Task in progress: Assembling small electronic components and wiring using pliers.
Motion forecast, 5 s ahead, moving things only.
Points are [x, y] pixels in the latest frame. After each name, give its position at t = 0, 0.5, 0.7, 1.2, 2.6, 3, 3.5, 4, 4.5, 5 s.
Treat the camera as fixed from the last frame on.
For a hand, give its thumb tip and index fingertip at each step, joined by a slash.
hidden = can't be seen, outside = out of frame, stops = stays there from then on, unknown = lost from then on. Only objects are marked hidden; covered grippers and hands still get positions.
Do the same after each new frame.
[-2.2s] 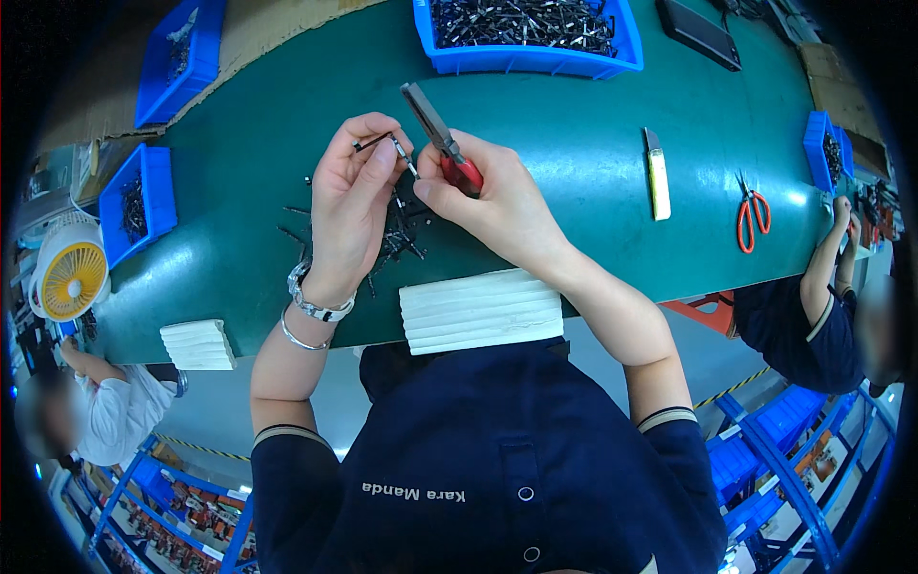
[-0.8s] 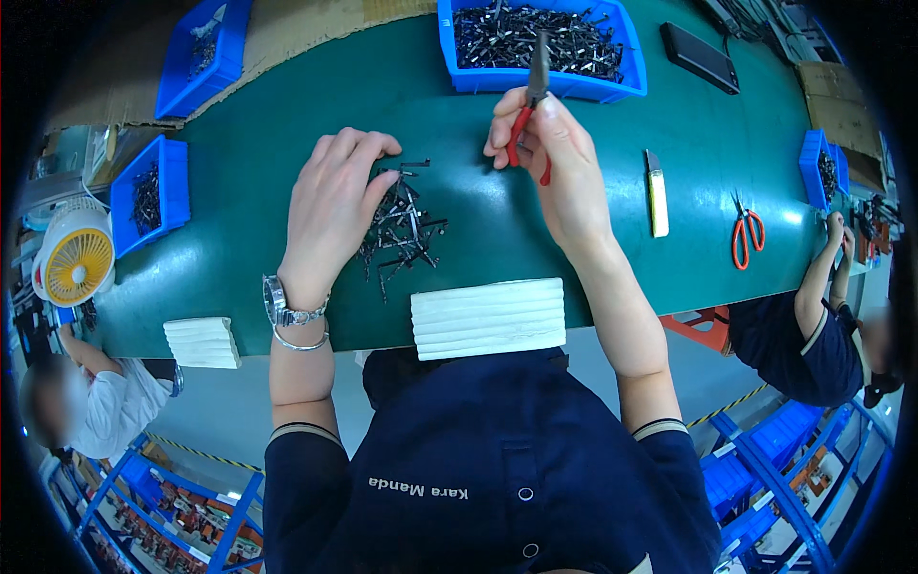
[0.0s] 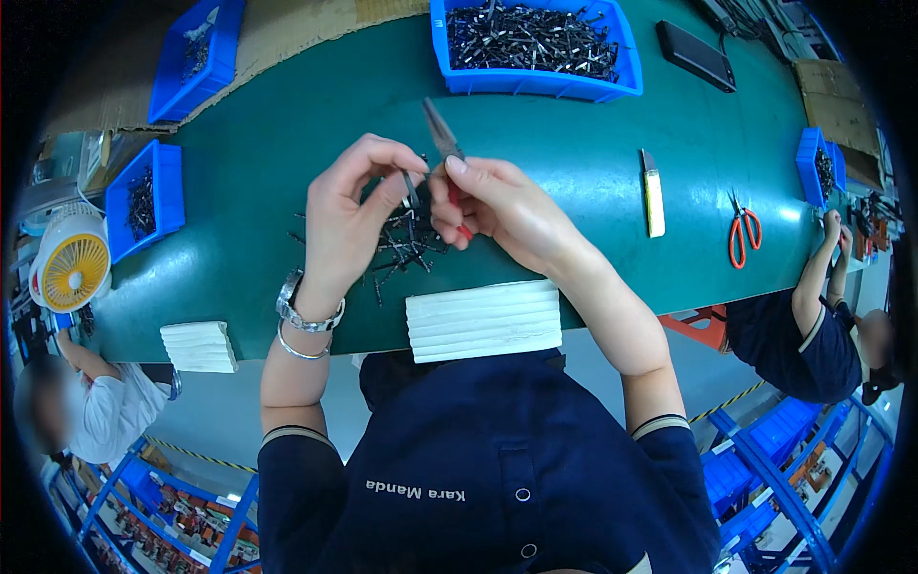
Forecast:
red-handled flat-nose pliers: [453, 162] [435, 180] [433, 180] [432, 180] [427, 189] [454, 168] [442, 166] [432, 174] stops
black and silver bent metal lever: [407, 178] [381, 140] [383, 141] [377, 140] [379, 142] [415, 167] [396, 146] [380, 141] stops
left hand: [416, 175]/[417, 163] [373, 142]/[374, 131] [374, 141]/[377, 131] [381, 145]/[372, 153] [378, 144]/[385, 140] [399, 158]/[413, 151] [394, 154]/[400, 130] [386, 148]/[378, 128] [388, 151]/[380, 136] [382, 149]/[371, 136]
right hand: [452, 156]/[447, 197] [441, 170]/[436, 229] [439, 173]/[439, 232] [432, 183]/[441, 211] [428, 184]/[430, 242] [429, 183]/[429, 207] [444, 168]/[432, 205] [435, 178]/[434, 210] [432, 179]/[442, 205] [434, 173]/[437, 217]

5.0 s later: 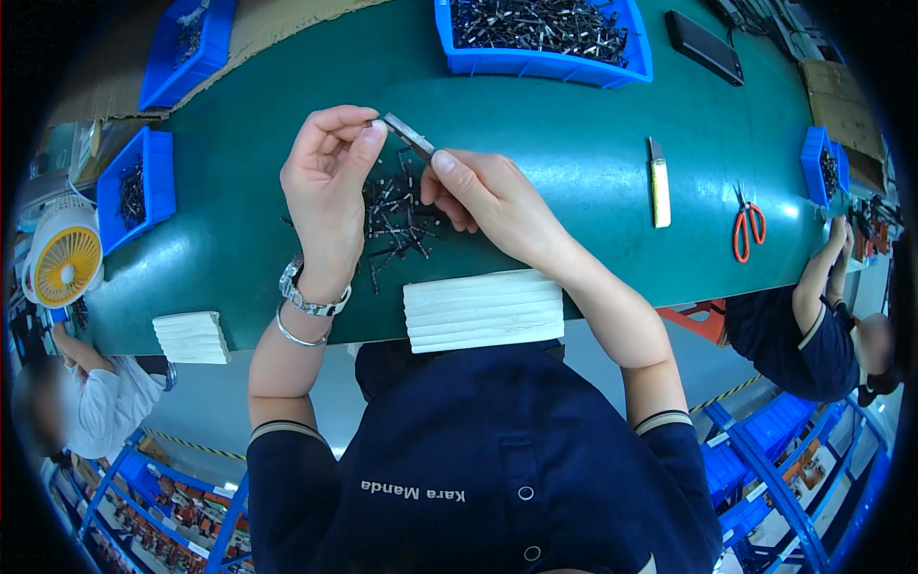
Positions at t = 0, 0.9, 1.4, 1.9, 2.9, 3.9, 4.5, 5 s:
red-handled flat-nose pliers: [432, 155] [460, 138] [456, 146] [456, 143] [462, 142] [463, 138] [611, 72] [474, 119]
black and silver bent metal lever: [379, 123] [397, 130] [406, 135] [412, 132] [410, 129] [417, 127] hidden hidden
left hand: [379, 129]/[368, 116] [395, 137]/[396, 118] [398, 139]/[408, 122] [414, 144]/[417, 117] [413, 143]/[415, 113] [413, 138]/[422, 112] [343, 127]/[339, 112] [394, 149]/[389, 140]
right hand: [434, 155]/[437, 202] [429, 170]/[434, 181] [434, 178]/[442, 180] [429, 174]/[440, 182] [434, 170]/[444, 184] [432, 166]/[444, 183] [607, 64]/[572, 80] [475, 118]/[450, 160]

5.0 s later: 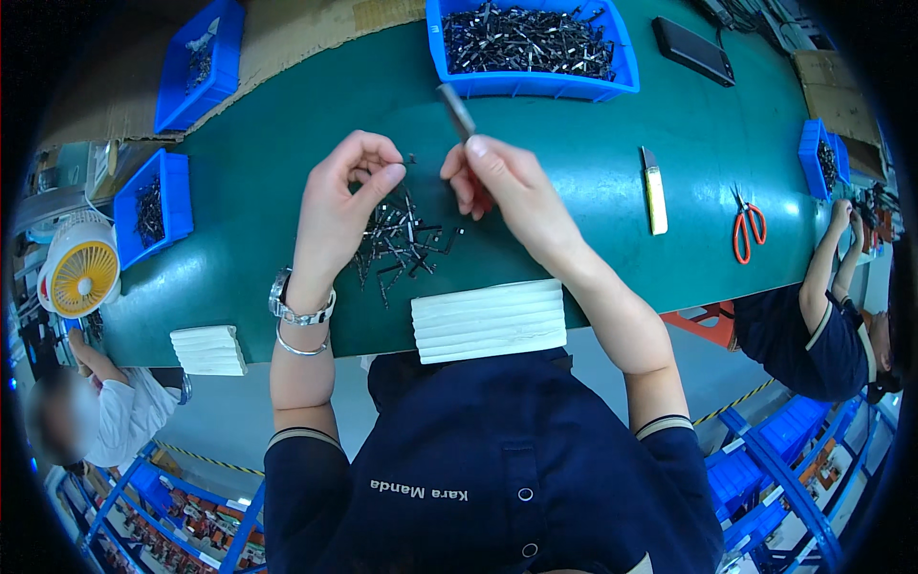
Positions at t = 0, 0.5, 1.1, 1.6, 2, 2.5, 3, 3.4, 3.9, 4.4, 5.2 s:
red-handled flat-nose pliers: [470, 141] [426, 189] [437, 189] [427, 190] [425, 193] [433, 182] [450, 169] [435, 179] [435, 179] [430, 179] [439, 175]
black and silver bent metal lever: [400, 164] [375, 149] [377, 144] [381, 147] [376, 152] [378, 152] [412, 159] [381, 146] stops
left hand: [398, 171]/[393, 163] [375, 151]/[366, 145] [381, 151]/[369, 165] [384, 152]/[372, 144] [380, 161]/[391, 159] [373, 150]/[375, 144] [404, 164]/[415, 148] [383, 153]/[381, 134] [387, 153]/[380, 136] [384, 157]/[373, 144] [372, 155]/[365, 139]
right hand: [470, 140]/[451, 180] [430, 184]/[433, 241] [427, 195]/[447, 210] [427, 187]/[437, 241] [428, 187]/[443, 245] [422, 189]/[431, 238] [430, 186]/[438, 218] [432, 180]/[438, 209] [430, 185]/[441, 210] [429, 184]/[443, 209] [423, 190]/[436, 203]

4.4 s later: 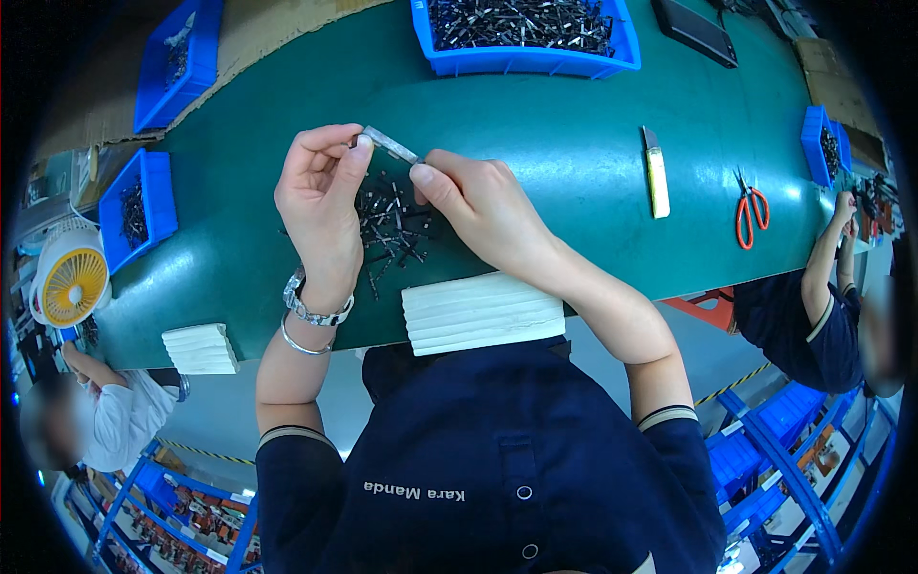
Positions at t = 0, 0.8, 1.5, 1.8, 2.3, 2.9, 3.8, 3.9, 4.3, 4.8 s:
red-handled flat-nose pliers: [417, 164] [427, 159] [443, 149] [445, 145] [444, 138] [444, 123] [570, 65] [568, 72] [536, 93] [431, 166]
black and silver bent metal lever: [360, 136] [365, 136] [390, 142] [398, 137] [404, 131] [404, 118] [529, 72] [526, 74] [493, 95] [376, 166]
left hand: [367, 141]/[355, 128] [354, 141]/[347, 124] [383, 148]/[392, 129] [391, 146]/[398, 124] [402, 143]/[407, 117] [402, 130]/[402, 95] [342, 153]/[363, 125] [345, 172]/[366, 151] [370, 171]/[389, 156] [365, 168]/[386, 153]
right hand: [416, 168]/[433, 194] [410, 175]/[425, 188] [422, 186]/[430, 188] [421, 183]/[430, 185] [421, 171]/[430, 176] [413, 152]/[425, 156] [530, 80]/[539, 87] [527, 82]/[537, 89] [493, 119]/[505, 121] [404, 210]/[414, 204]

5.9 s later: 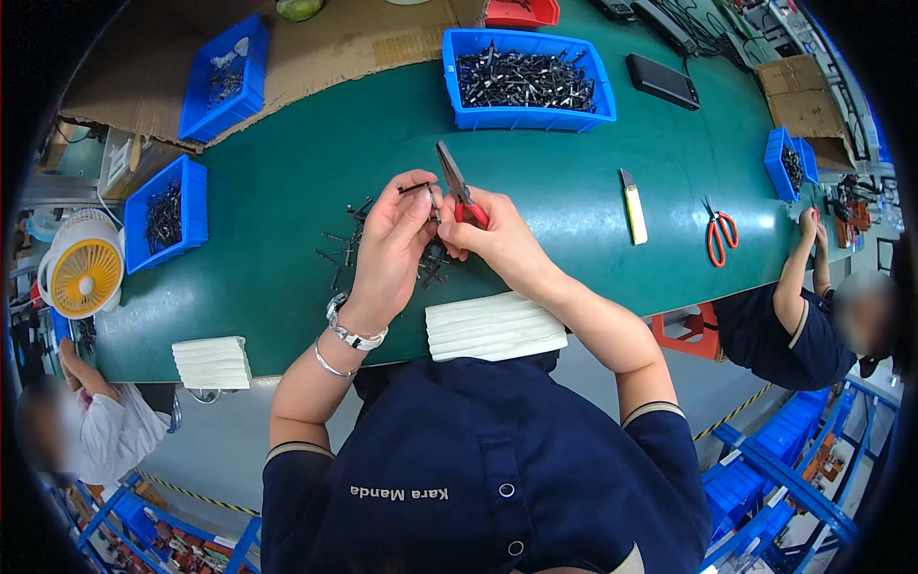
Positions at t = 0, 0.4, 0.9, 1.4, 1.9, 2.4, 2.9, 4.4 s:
red-handled flat-nose pliers: [462, 194] [468, 188] [496, 152] [538, 120] [487, 109] [443, 182] [420, 212] [420, 206]
left hand: [421, 193]/[433, 178] [430, 196]/[436, 174] [403, 176]/[403, 143] [424, 228]/[427, 219] [425, 236]/[417, 228] [368, 167]/[381, 157] [373, 172]/[375, 164] [387, 174]/[390, 171]
right hand: [440, 226]/[449, 227] [446, 219]/[455, 224] [477, 182]/[480, 183] [542, 113]/[517, 138] [498, 106]/[455, 137] [452, 177]/[428, 212] [424, 204]/[419, 253] [421, 203]/[428, 253]

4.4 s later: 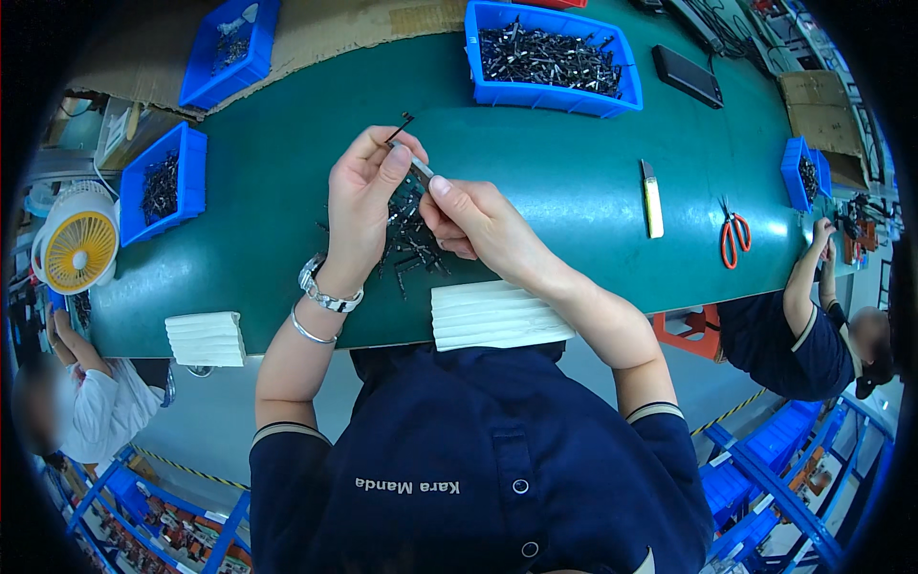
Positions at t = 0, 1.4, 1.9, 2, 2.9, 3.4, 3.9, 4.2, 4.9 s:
red-handled flat-nose pliers: [433, 181] [442, 171] [439, 172] [440, 172] [434, 173] [464, 154] [459, 164] [462, 160] [467, 155]
black and silver bent metal lever: [392, 141] [394, 138] [391, 141] [393, 142] [386, 144] [407, 149] [412, 154] [424, 150] [430, 147]
left hand: [399, 145]/[402, 142] [395, 147]/[396, 128] [395, 148]/[392, 132] [398, 150]/[392, 135] [384, 151]/[376, 136] [402, 155]/[401, 139] [407, 156]/[413, 140] [417, 159]/[424, 138] [427, 162]/[433, 131]
right hand: [434, 178]/[438, 231] [441, 173]/[442, 199] [438, 175]/[448, 204] [437, 176]/[452, 203] [431, 176]/[440, 205] [433, 186]/[440, 193] [436, 198]/[445, 196] [432, 194]/[443, 197] [438, 189]/[450, 195]

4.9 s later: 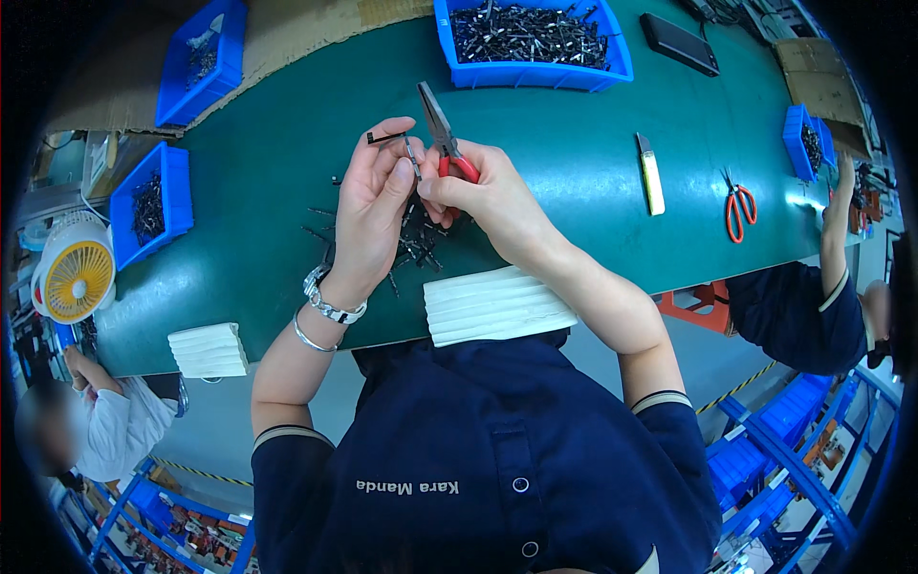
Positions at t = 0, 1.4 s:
red-handled flat-nose pliers: [446, 143] [422, 159]
left hand: [404, 155]/[409, 122] [338, 136]/[350, 132]
right hand: [418, 183]/[432, 187] [423, 159]/[416, 196]

